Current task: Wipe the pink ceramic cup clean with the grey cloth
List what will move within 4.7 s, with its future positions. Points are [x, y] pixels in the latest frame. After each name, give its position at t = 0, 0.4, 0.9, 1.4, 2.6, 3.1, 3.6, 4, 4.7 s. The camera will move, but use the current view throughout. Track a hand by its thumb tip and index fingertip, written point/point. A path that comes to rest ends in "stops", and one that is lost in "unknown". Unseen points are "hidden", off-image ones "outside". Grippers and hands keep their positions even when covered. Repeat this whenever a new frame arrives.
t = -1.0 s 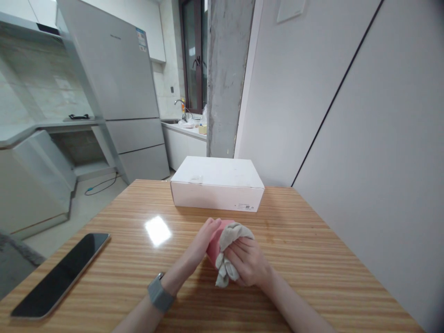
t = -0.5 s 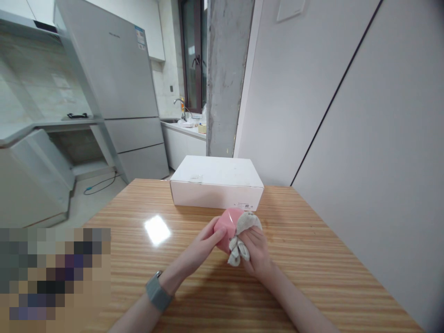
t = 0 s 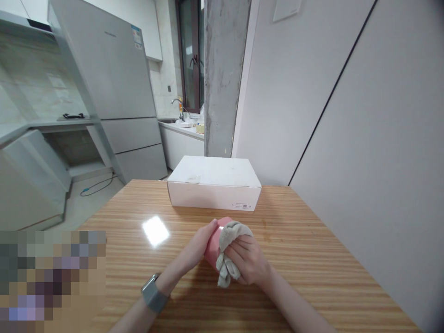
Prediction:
pink ceramic cup: [219, 241] [225, 235] [222, 235] [217, 245] [231, 232] [221, 239] [223, 235] [224, 231] [219, 233]
grey cloth: [230, 250] [240, 239] [234, 243] [227, 253] [246, 238] [232, 247] [228, 253] [239, 236] [242, 218]
left hand: [216, 219]/[225, 228] [220, 223]/[231, 219] [221, 223]/[229, 220] [221, 220]/[227, 227] [224, 230]/[232, 219] [223, 222]/[231, 230] unknown
right hand: [228, 264]/[218, 256] [237, 253]/[227, 242] [233, 257]/[223, 249] [227, 266]/[217, 259] [241, 249]/[232, 243] [230, 260]/[220, 252] [231, 264]/[217, 254] [236, 248]/[225, 240] [244, 219]/[236, 220]

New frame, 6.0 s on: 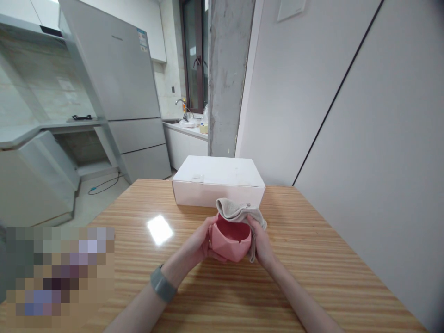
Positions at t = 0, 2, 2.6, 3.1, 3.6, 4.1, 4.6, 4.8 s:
pink ceramic cup: [230, 239] [229, 232] [231, 239] [233, 234] [230, 240] [235, 242] [230, 234] [232, 230]
left hand: [218, 217]/[232, 227] [217, 216]/[225, 216] [217, 216]/[230, 223] [215, 213]/[232, 223] [218, 218]/[227, 222] [219, 218]/[232, 230] [217, 219]/[220, 228] [221, 221]/[226, 223]

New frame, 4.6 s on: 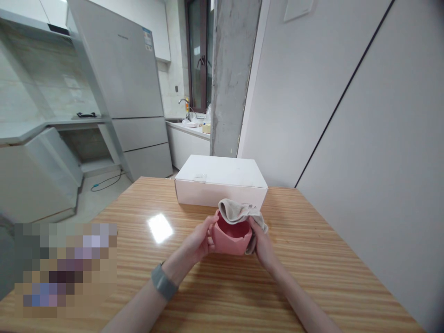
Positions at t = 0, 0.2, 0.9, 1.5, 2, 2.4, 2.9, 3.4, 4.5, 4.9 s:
pink ceramic cup: [232, 234] [234, 230] [230, 230] [232, 237] [230, 226] [228, 225] [229, 218] [236, 229] stops
grey cloth: [251, 216] [251, 216] [247, 215] [249, 216] [254, 218] [254, 214] [246, 242] [250, 220] [258, 215] [255, 218]
left hand: [220, 218]/[222, 228] [224, 221]/[229, 223] [220, 216]/[225, 223] [221, 219]/[231, 223] [237, 237]/[222, 207] [232, 237]/[220, 205] [239, 238]/[215, 204] [245, 251]/[223, 206] [240, 243]/[224, 208] [222, 217]/[228, 217]

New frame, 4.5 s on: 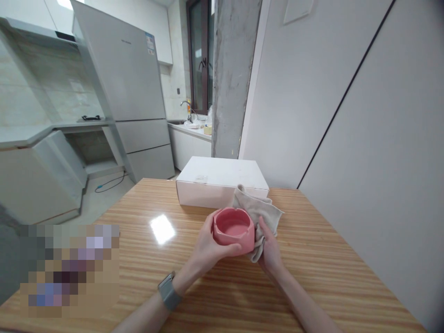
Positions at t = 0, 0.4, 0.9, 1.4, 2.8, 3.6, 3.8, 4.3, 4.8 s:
pink ceramic cup: [234, 231] [235, 230] [226, 228] [237, 229] [231, 229] [235, 233] [233, 231] [221, 219] [231, 223]
grey cloth: [259, 216] [256, 220] [242, 228] [256, 229] hidden [254, 244] [253, 244] [252, 228] [254, 240]
left hand: [240, 245]/[225, 209] [223, 218]/[229, 219] [234, 233]/[218, 207] [225, 221]/[229, 214] [226, 221]/[221, 214] [239, 252]/[236, 214] [233, 232]/[224, 206] [225, 222]/[207, 206] [233, 234]/[216, 208]
right hand: [256, 216]/[247, 214] [255, 218]/[248, 215] [243, 229]/[244, 223] [256, 218]/[250, 211] unknown

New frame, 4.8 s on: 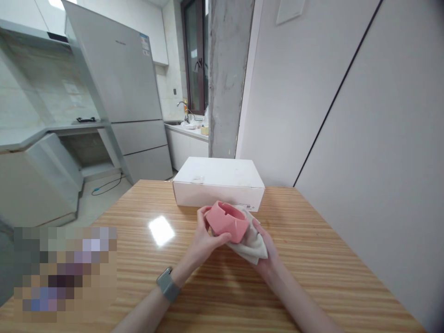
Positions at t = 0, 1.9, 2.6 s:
pink ceramic cup: [227, 222] hidden [167, 218]
grey cloth: [250, 239] [318, 304] [324, 306]
right hand: [248, 217]/[237, 214] [319, 266]/[313, 250] [236, 283]/[235, 297]

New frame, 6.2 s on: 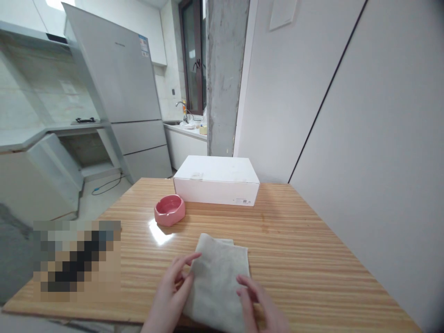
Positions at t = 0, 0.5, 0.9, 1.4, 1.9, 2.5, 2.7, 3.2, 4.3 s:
grey cloth: [218, 280] [135, 272] [131, 274] stops
left hand: [194, 270]/[198, 257] [110, 271]/[105, 256] [205, 265]/[206, 274] [216, 280]/[217, 286] [216, 278]/[216, 285] [215, 276]/[217, 282] [214, 274]/[216, 282] stops
right hand: [243, 291]/[238, 281] [289, 280]/[286, 274] [232, 269]/[234, 285] [231, 276]/[229, 288] stops

